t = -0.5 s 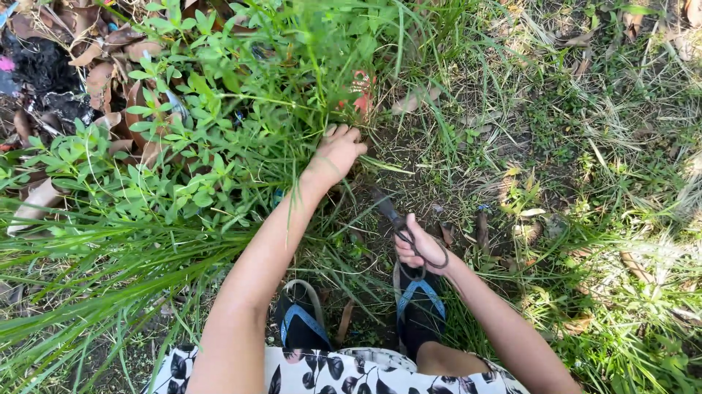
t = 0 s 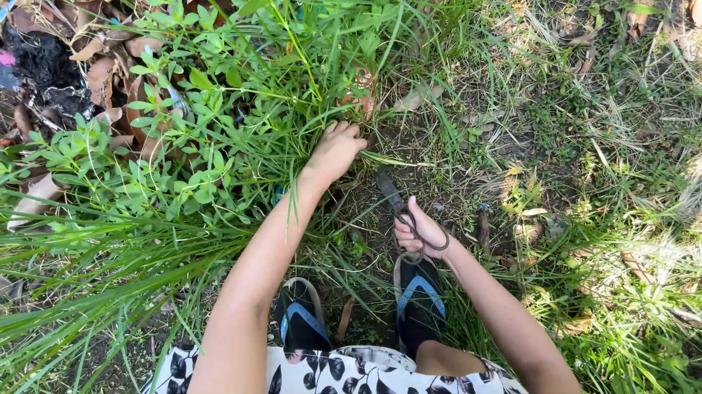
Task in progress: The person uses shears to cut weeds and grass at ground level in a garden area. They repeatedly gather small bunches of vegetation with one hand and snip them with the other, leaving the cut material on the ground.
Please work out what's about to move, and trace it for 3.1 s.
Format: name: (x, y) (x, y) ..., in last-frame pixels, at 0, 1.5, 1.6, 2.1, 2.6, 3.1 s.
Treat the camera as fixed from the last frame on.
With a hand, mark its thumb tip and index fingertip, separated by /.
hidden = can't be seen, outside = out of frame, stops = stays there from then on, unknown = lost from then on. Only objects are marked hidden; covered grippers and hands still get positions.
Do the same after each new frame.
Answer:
black metal shears: (400, 208) (384, 194) (384, 194) (395, 204) (380, 187) (392, 207)
bunch of long grass blades: (349, 150) (338, 137) (338, 137) (336, 128) (332, 127) (328, 156)
left hand: (360, 160)/(363, 150) (347, 147)/(351, 136) (346, 146)/(350, 135) (337, 135)/(344, 123) (326, 132)/(338, 123) (333, 174)/(337, 148)
right hand: (413, 195)/(407, 229) (394, 182)/(390, 214) (392, 183)/(392, 213) (414, 195)/(395, 231) (386, 168)/(384, 202) (409, 192)/(391, 231)

